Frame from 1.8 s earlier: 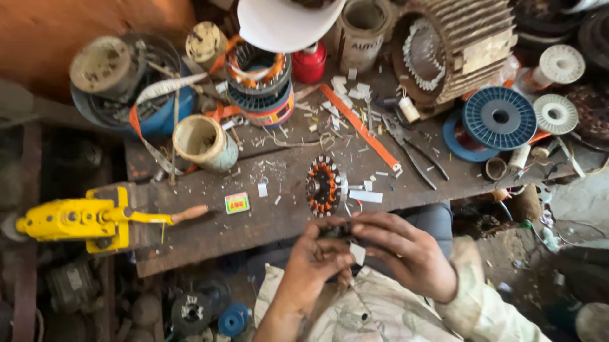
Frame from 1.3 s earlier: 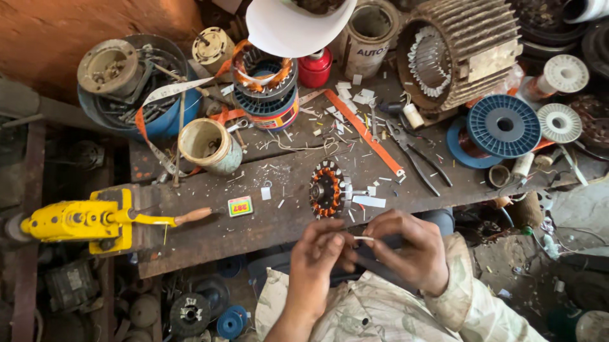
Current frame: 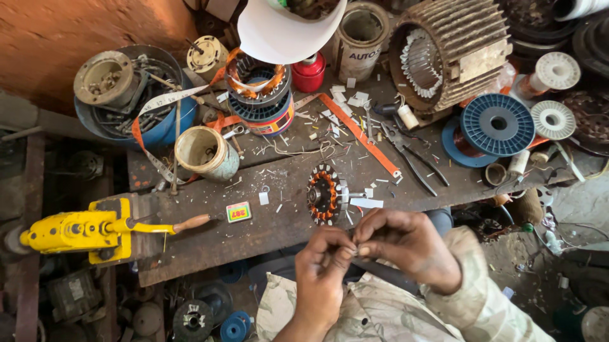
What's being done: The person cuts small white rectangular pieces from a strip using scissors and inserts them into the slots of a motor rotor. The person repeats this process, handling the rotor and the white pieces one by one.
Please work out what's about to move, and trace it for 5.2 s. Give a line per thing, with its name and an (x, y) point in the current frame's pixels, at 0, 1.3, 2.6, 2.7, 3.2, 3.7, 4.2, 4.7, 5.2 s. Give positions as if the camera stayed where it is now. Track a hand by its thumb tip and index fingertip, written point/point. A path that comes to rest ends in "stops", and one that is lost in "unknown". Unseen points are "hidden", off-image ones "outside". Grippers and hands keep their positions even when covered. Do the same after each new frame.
small white insulation paper piece: (357, 251) (362, 235) (359, 262) (361, 260) (371, 269) (368, 277) (366, 266) (357, 250) (350, 262)
left hand: (351, 246)/(350, 246) (354, 247)/(353, 238) (348, 256)/(348, 260) (352, 254)/(350, 258) (371, 276)/(363, 271) (366, 273)/(360, 271) (358, 262)/(354, 257) (350, 259)/(349, 251) (346, 263)/(346, 254)
right hand: (363, 249)/(363, 238) (372, 236)/(374, 227) (367, 268)/(369, 260) (367, 265)/(373, 256) (387, 265)/(382, 262) (383, 271)/(378, 270) (369, 271)/(372, 259) (368, 261)/(362, 250) (364, 271)/(356, 255)

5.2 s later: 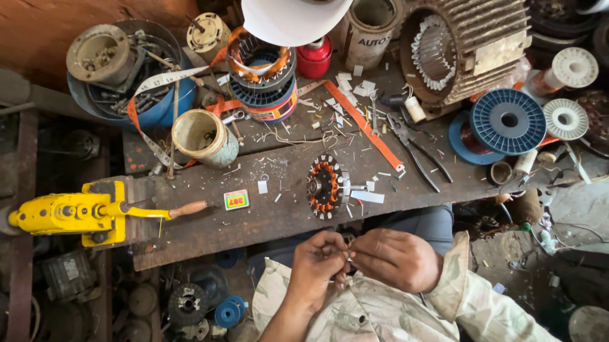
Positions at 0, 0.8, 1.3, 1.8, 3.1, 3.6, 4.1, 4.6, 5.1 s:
small white insulation paper piece: (348, 256) (347, 199) (345, 200) (347, 200) hidden hidden hidden hidden hidden
left hand: (344, 257)/(344, 248) (345, 209)/(338, 198) (342, 210)/(338, 199) (345, 209)/(334, 187) (323, 200)/(320, 190) (297, 232)/(293, 224) (291, 243)/(284, 235) (297, 243)/(292, 235) (338, 256)/(338, 240)
right hand: (362, 267)/(356, 251) (356, 203)/(356, 193) (356, 201)/(357, 189) (354, 199)/(352, 192) (484, 221)/(494, 202) (374, 113)/(375, 102) (373, 84)/(377, 78) (371, 87)/(375, 76) (361, 236)/(358, 230)

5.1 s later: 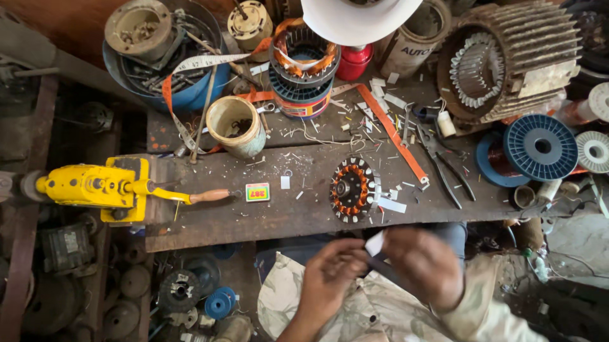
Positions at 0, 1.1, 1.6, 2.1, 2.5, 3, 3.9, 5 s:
large metal scissors: (392, 273) (438, 302) (425, 272) (415, 267) (414, 267) (412, 268) (423, 222) (413, 184)
small white insulation paper piece: (375, 243) (352, 222) (392, 210) (390, 209) (389, 211) (386, 210) (377, 216) (379, 258)
left hand: (359, 263)/(359, 247) (346, 226)/(342, 216) (386, 215)/(383, 206) (384, 213)/(380, 205) (381, 214)/(378, 206) (380, 215)/(377, 207) (370, 219)/(374, 210) (374, 261)/(371, 258)
right hand: (389, 245)/(389, 239) (454, 329)/(449, 280) (425, 319)/(404, 264) (415, 305)/(399, 261) (407, 302)/(396, 261) (410, 305)/(395, 262) (423, 246)/(441, 218) (387, 262)/(390, 260)

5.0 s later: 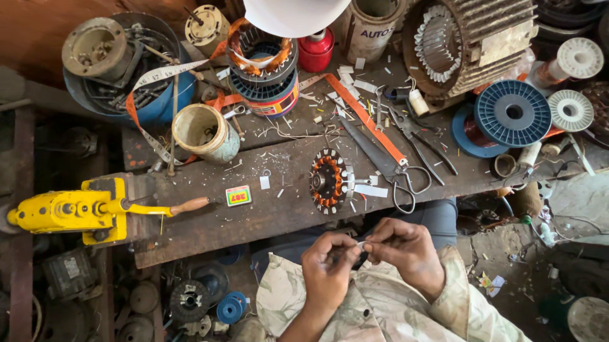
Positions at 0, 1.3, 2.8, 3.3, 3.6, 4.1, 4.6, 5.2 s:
large metal scissors: (388, 167) (388, 167) (395, 275) (387, 275) stops
small white insulation paper piece: (362, 246) (367, 231) (359, 225) (354, 227) stops
left hand: (357, 250)/(353, 247) (360, 236)/(359, 227) (354, 233)/(349, 220) (350, 234)/(344, 223) stops
right hand: (370, 249)/(373, 247) (379, 236)/(375, 226) (435, 320)/(390, 276) (395, 323)/(381, 272) (399, 321)/(381, 276) (399, 319)/(382, 274) (400, 319)/(382, 275) (392, 314)/(380, 274)

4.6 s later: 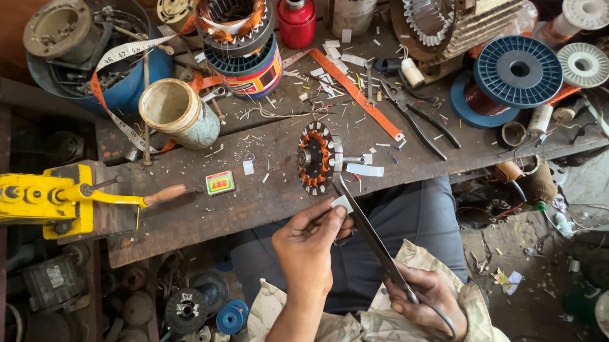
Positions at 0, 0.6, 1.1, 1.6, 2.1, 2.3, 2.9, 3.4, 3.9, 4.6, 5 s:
right hand: (405, 313)/(382, 264) (396, 308)/(381, 264) (392, 307)/(379, 263) (400, 303)/(384, 280) (393, 305)/(376, 257) (392, 305)/(374, 259) (393, 306)/(376, 262) (391, 306)/(380, 262) (389, 304)/(374, 267) (396, 304)/(376, 260) (393, 305)/(376, 262)

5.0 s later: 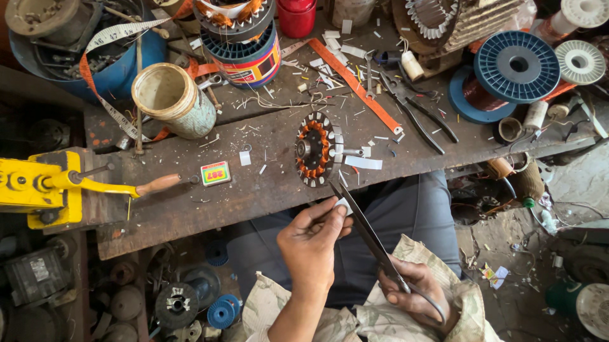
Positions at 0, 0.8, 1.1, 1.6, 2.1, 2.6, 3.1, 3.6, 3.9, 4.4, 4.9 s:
large metal scissors: (385, 262) (384, 262) (387, 262) (400, 137) (390, 128) stops
small white insulation paper piece: (344, 207) (345, 208) (347, 207) (330, 222) (341, 247) (314, 222) (329, 211) (344, 199) (343, 205) (343, 205) hidden
left hand: (339, 211)/(335, 199) (341, 212)/(335, 199) (340, 212)/(336, 201) (326, 227)/(317, 212) (340, 244)/(325, 212) (316, 228)/(308, 222) (340, 219)/(335, 216) (337, 204)/(330, 200) (348, 213)/(331, 200) (342, 211)/(334, 202) (345, 202)/(338, 202)
right hand: (391, 301)/(374, 258) (387, 300)/(374, 259) (389, 295)/(382, 253) (409, 168)/(417, 140) (349, 258)/(344, 242) (333, 226)/(325, 213) (355, 209)/(360, 205) (355, 207)/(356, 197) (362, 205)/(350, 195) (355, 210)/(355, 193) (355, 210)/(355, 196)

